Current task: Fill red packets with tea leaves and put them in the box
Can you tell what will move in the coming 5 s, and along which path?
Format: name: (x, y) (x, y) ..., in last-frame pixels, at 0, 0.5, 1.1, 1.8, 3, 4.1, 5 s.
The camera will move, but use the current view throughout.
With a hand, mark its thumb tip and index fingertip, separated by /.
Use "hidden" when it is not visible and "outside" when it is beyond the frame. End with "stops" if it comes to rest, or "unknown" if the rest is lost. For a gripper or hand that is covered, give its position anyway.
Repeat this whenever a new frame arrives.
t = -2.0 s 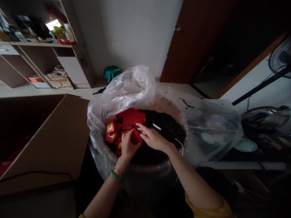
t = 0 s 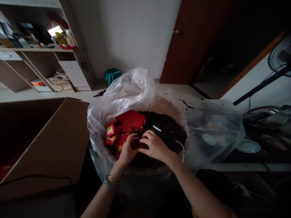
red tea packet with gold label: (138, 145) (139, 147) (142, 152) (141, 150) (140, 153) stops
black handheld heat sealer with white cord: (161, 131) (161, 131) (161, 131) (161, 131) (144, 138) (143, 140) (143, 137)
left hand: (139, 147)/(137, 136) (138, 146)/(139, 144) (139, 140)/(138, 131) (146, 143)/(145, 140) (147, 146)/(146, 143) (147, 146)/(146, 144) (144, 141)/(143, 141)
right hand: (139, 149)/(139, 144) (143, 145)/(142, 143) (142, 140)/(143, 141) (141, 139)/(142, 140) (145, 146)/(142, 135) (144, 145)/(142, 138) (144, 141)/(142, 137)

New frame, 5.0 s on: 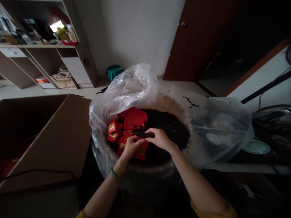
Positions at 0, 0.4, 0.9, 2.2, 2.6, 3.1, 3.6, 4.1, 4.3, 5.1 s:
red tea packet with gold label: (140, 150) (139, 147) (138, 148) (132, 153) stops
red tea packet with gold label: hidden hidden hidden (138, 127) (140, 136) (143, 139) (144, 139) (143, 139) (143, 139) (146, 132)
black handheld heat sealer with white cord: (145, 134) (156, 127) (165, 129) stops
left hand: (145, 139)/(144, 139) (142, 137)/(140, 134) (138, 134)/(139, 137) (140, 130)/(136, 122) (138, 132)/(139, 128) (141, 133)/(141, 130) (141, 134)/(142, 131) (141, 135)/(142, 131) (141, 135)/(142, 131) (141, 132)/(140, 128)
right hand: (146, 139)/(144, 134) (155, 134)/(154, 126) (141, 136)/(141, 136) (141, 127)/(139, 127) (147, 127)/(144, 119) (148, 128)/(146, 121) (150, 127)/(147, 123) (150, 126)/(147, 128) (150, 127)/(147, 129) (150, 129)/(153, 134)

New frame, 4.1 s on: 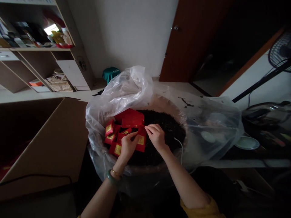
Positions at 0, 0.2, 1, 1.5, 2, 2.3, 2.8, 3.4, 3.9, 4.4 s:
red tea packet with gold label: (140, 140) (140, 140) (142, 132) (143, 135) (142, 135) (143, 138) (143, 136) (136, 135) (133, 134) (133, 133)
left hand: (138, 136)/(139, 132) (138, 136)/(139, 132) (138, 133)/(137, 129) (138, 133)/(140, 129) (135, 130)/(139, 127) (136, 131)/(140, 130) (142, 141)/(144, 129) (137, 137)/(135, 130) (135, 136)/(131, 129) (135, 136)/(131, 129)
right hand: (147, 127)/(144, 128) (146, 128)/(144, 129) (147, 130)/(150, 134) (144, 133)/(143, 132) (144, 133)/(141, 133) (146, 132)/(139, 135) (145, 128)/(138, 134) (153, 130)/(150, 134) (140, 147)/(138, 130) (150, 157)/(147, 135)

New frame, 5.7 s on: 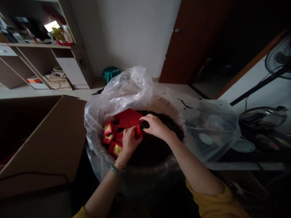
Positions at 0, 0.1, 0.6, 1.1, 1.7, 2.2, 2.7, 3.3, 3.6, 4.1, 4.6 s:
pinch of dark tea leaves: hidden hidden hidden hidden (142, 144) (148, 122) (139, 127) hidden hidden hidden hidden
right hand: (144, 128)/(139, 121) (144, 128)/(139, 121) (142, 129)/(137, 123) (149, 152)/(144, 141) (143, 147)/(139, 142) (147, 126)/(144, 122) (141, 128)/(139, 128) (140, 132)/(139, 130) (150, 129)/(149, 127) (141, 133)/(137, 129) (143, 138)/(143, 134)

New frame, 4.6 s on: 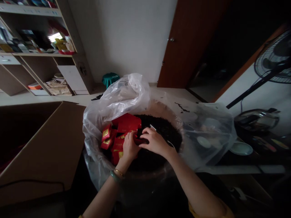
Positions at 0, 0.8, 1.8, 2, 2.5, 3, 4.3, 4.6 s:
red tea packet with gold label: (138, 140) (140, 140) (144, 137) (141, 133) (136, 134) (133, 137) (133, 137) (130, 137)
black handheld heat sealer with white cord: (156, 131) (156, 131) (155, 129) (155, 129) (153, 124) (143, 129) stops
left hand: (140, 141)/(136, 133) (137, 137)/(137, 133) (146, 136)/(145, 135) (144, 134)/(143, 134) (144, 134)/(143, 134) (145, 136)/(144, 134) (146, 140)/(145, 135) (143, 134)/(141, 132)
right hand: (141, 143)/(140, 138) (139, 137)/(140, 136) (144, 126)/(143, 128) (152, 131)/(154, 126) (153, 131)/(153, 125) (145, 133)/(143, 129) (148, 133)/(146, 129) (147, 136)/(144, 130)

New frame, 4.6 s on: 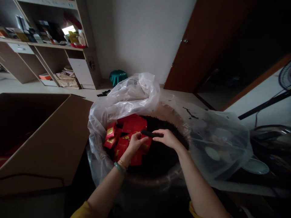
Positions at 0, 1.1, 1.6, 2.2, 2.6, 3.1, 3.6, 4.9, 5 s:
red tea packet with gold label: (145, 144) (142, 147) (137, 158) stops
red tea packet with gold label: hidden hidden (133, 134) (136, 130) (146, 137) (141, 141) (142, 144) (146, 136) (147, 135)
black handheld heat sealer with white cord: (151, 134) (158, 135) (158, 135) (158, 135) hidden hidden hidden hidden hidden
right hand: (153, 139)/(151, 133) (146, 134)/(146, 136) (138, 139)/(138, 136) (142, 132)/(141, 134) (150, 132)/(148, 124) (148, 134)/(144, 128) (145, 133)/(147, 137) (147, 132)/(144, 135) unknown

